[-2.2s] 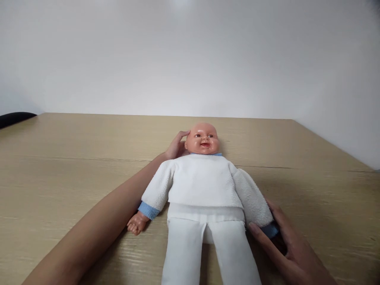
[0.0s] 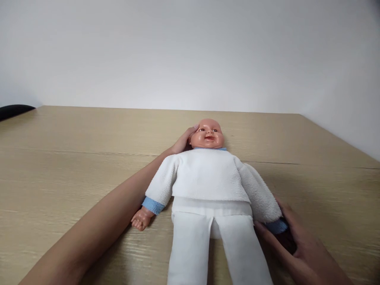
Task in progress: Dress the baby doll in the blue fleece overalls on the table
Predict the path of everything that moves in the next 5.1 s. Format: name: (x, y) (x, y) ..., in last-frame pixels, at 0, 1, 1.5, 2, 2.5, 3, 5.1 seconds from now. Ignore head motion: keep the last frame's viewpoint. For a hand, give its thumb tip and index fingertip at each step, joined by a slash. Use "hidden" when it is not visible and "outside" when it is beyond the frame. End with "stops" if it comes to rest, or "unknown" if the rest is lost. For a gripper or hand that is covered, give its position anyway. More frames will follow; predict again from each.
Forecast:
baby doll in white outfit: (211, 195) (208, 194) (207, 190) (214, 207) stops
left hand: (199, 125)/(213, 132) (200, 125)/(213, 134) (191, 130)/(198, 131) (157, 176)/(161, 166) unknown

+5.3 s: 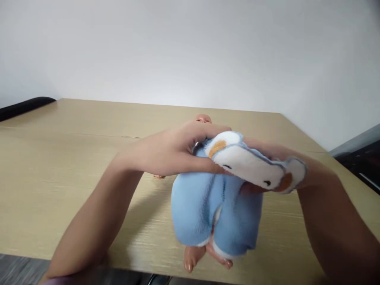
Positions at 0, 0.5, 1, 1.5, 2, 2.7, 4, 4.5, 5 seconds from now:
blue fleece overalls: (223, 192) (226, 193) (237, 188) (230, 174) (226, 171) (212, 218) (201, 230) (197, 227) (196, 201)
left hand: (233, 169)/(229, 165) (216, 171)/(211, 152) (205, 192)/(197, 172) (211, 165)/(210, 160) (211, 166)/(204, 165) (200, 224)/(196, 217) (186, 225)/(187, 201) (186, 229)/(186, 213) (176, 197)/(178, 187)
right hand: (239, 193)/(217, 159) (235, 198)/(216, 183) unknown

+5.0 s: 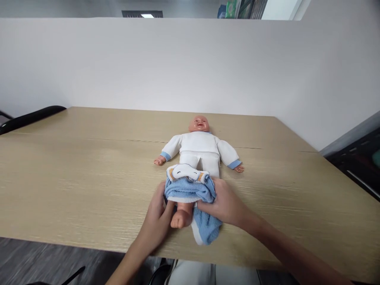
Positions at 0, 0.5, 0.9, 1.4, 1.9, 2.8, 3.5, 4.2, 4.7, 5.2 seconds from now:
blue fleece overalls: (194, 194) (204, 196) (212, 196) (218, 192) (218, 194) (218, 193) (220, 188) (218, 188) (217, 199) (214, 212)
left hand: (176, 190)/(178, 183) (179, 191)/(179, 171) (207, 182)/(201, 169) (219, 175)/(221, 170) (222, 185)/(229, 185) (205, 207)/(221, 200) (205, 203)/(232, 189) (217, 187)/(220, 186) (221, 200)/(225, 200) (213, 210)/(223, 193)
right hand: (199, 201)/(196, 194) (214, 182)/(208, 171) (222, 172)/(216, 165) (230, 187)/(222, 189) (234, 198)/(221, 192) (239, 192)/(220, 180) (244, 191)/(221, 179) (229, 180)/(223, 176) (227, 206)/(229, 191) (232, 229)/(237, 230)

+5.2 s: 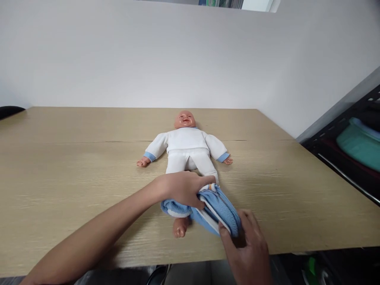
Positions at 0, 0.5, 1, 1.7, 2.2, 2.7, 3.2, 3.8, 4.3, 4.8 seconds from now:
blue fleece overalls: (205, 207) (206, 209) (203, 206) (199, 192) (192, 182) (191, 189) (194, 187) (187, 187) (185, 179) (182, 184)
left hand: (203, 207)/(213, 188) (205, 212)/(212, 189) (208, 205)/(212, 182) (190, 202)/(190, 180) (172, 176)/(173, 172) unknown
right hand: (223, 222)/(228, 222) (228, 225)/(232, 217) (225, 212)/(224, 202) (224, 195)/(219, 188) (211, 161)/(210, 164) (208, 163)/(206, 165) (210, 165)/(205, 165) (208, 168)/(201, 163) (201, 150)/(202, 150) (200, 154)/(198, 157)

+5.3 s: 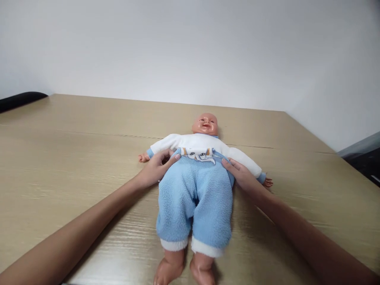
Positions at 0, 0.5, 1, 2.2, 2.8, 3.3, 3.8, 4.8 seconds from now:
blue fleece overalls: (195, 195) (194, 194) (196, 195) (195, 192) (194, 195) (200, 191) (200, 187) (200, 187)
left hand: (182, 154)/(175, 162) (176, 168)/(176, 166) (176, 159)/(177, 158) (175, 158)/(175, 161) (175, 163)/(180, 158) unknown
right hand: (220, 158)/(216, 161) (223, 166)/(218, 164) (226, 163)/(221, 165) (225, 164)/(218, 159) (223, 175)/(227, 178) (228, 162)/(221, 159) (229, 161)/(226, 161) (212, 140)/(210, 142)

